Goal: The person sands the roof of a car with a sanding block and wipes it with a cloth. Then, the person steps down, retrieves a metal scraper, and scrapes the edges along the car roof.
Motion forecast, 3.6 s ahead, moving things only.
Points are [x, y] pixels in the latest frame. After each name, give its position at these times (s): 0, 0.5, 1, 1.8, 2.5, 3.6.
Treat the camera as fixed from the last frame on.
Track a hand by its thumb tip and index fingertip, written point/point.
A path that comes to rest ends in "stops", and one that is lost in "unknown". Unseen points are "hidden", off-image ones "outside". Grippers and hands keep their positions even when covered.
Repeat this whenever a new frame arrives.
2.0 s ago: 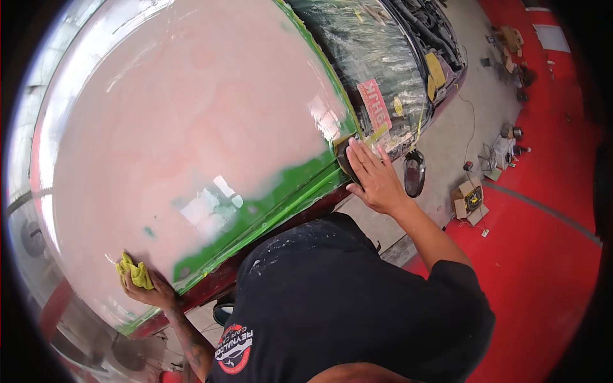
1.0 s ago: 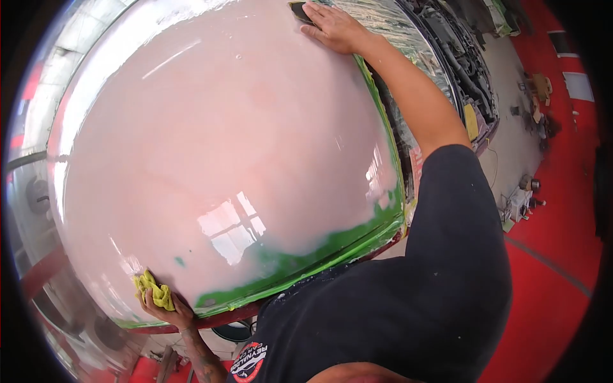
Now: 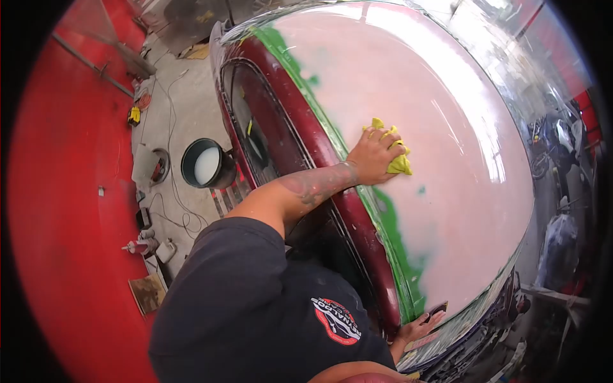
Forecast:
black sanding block: [436, 312] [438, 312] [450, 259] [423, 214] stops
yellow cloth: [391, 148] [390, 147] [393, 147] [419, 211] [427, 239] [428, 251]
left hand: [400, 171]/[404, 150] [399, 172]/[401, 149] [401, 171]/[403, 149] [419, 210]/[424, 188] stops
right hand: [428, 313]/[442, 310] [430, 312]/[443, 310] [429, 248]/[453, 246] [374, 345]/[380, 345] [418, 336]/[420, 332] [425, 330]/[422, 328]

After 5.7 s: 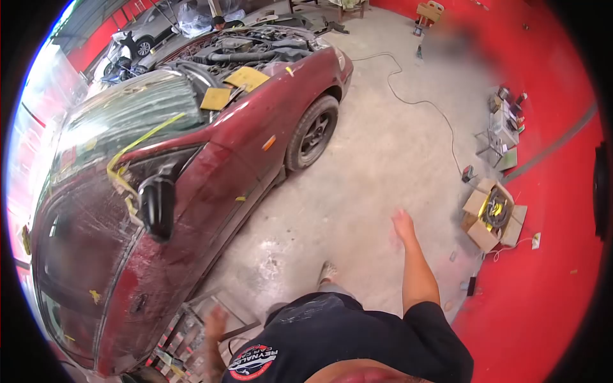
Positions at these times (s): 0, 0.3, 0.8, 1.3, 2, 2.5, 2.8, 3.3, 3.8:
left hand: [217, 313]/[213, 304] [249, 259]/[240, 253] [329, 94]/[323, 92] [381, 74]/[375, 78] [374, 0]/outside outside outside outside outside
right hand: [390, 219]/[394, 213] [384, 134]/[384, 124] [420, 244]/[421, 246] [433, 107]/[433, 110] [416, 10]/[415, 11] outside outside outside outside

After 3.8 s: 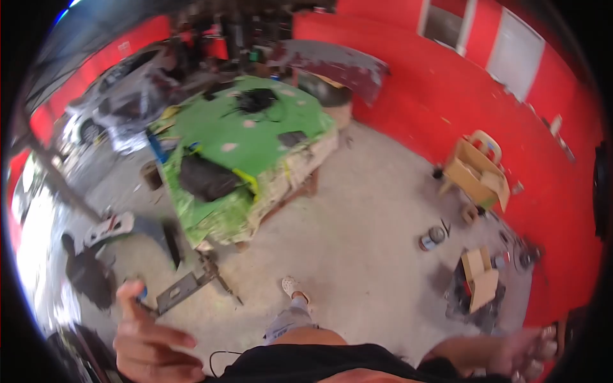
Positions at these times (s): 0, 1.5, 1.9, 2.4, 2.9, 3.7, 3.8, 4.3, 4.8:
flat metal scraper: [292, 138] [286, 147] [299, 228] [235, 299] outside outside hidden hidden hidden
left hand: outside/[188, 364] [333, 317]/[332, 325] [337, 343]/[336, 349] outside outside unknown
right hand: [509, 374]/[513, 369] [289, 146]/[292, 142] [304, 220]/[304, 216] [232, 300]/[232, 296] outside outside unknown

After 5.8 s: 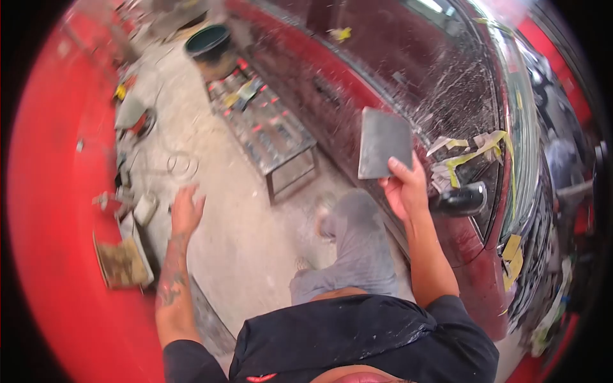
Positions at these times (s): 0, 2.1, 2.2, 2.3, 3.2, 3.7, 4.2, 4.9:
flat metal scraper: [385, 144] outside stops
right hand: [393, 159]/[393, 144] [481, 10]/[490, 13] stops

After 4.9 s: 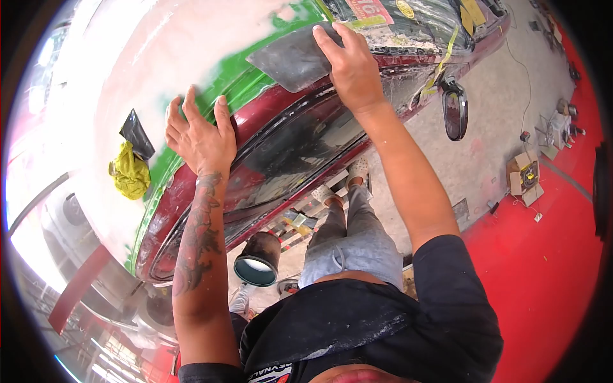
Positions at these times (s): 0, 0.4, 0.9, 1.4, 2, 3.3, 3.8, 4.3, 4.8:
flat metal scraper: [292, 57] [286, 55] [290, 59] [288, 56] [287, 53] [289, 42] [381, 30] [223, 91] [228, 90]
right hand: [335, 53]/[321, 29] [326, 50]/[311, 27] [331, 57]/[318, 33] [329, 52]/[319, 30] [326, 51]/[315, 28] [327, 59]/[319, 25] [355, 42]/[355, 39] [269, 63]/[284, 62] [326, 16]/[335, 16]

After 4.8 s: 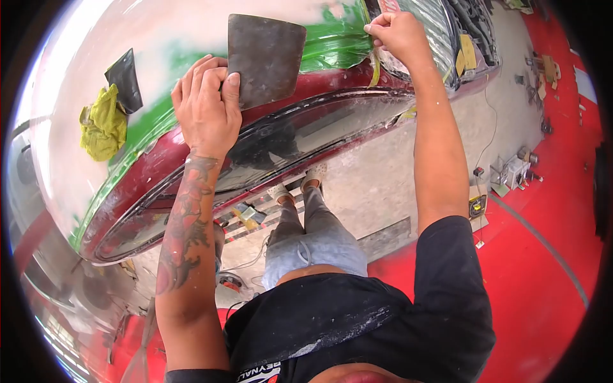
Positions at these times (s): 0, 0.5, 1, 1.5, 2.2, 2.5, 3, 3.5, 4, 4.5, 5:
flat metal scraper: [264, 60] [266, 60] [267, 60] [266, 62] [263, 83] [385, 48] [337, 51] [338, 47] [338, 48] [336, 46] [337, 40]
left hand: [236, 72]/[226, 74] [237, 74]/[229, 75] [238, 74]/[228, 75] [237, 74]/[228, 72] [230, 75]/[227, 71] [240, 75]/[234, 60] unknown
right hand: [366, 27]/[372, 30] [370, 27]/[374, 28] [389, 42]/[387, 25] [380, 44]/[367, 25] [262, 110]/[269, 75] [376, 75]/[387, 49] [370, 61]/[368, 41] [372, 58]/[370, 38] [372, 58]/[370, 37] [372, 54]/[368, 35] [371, 51]/[368, 32]

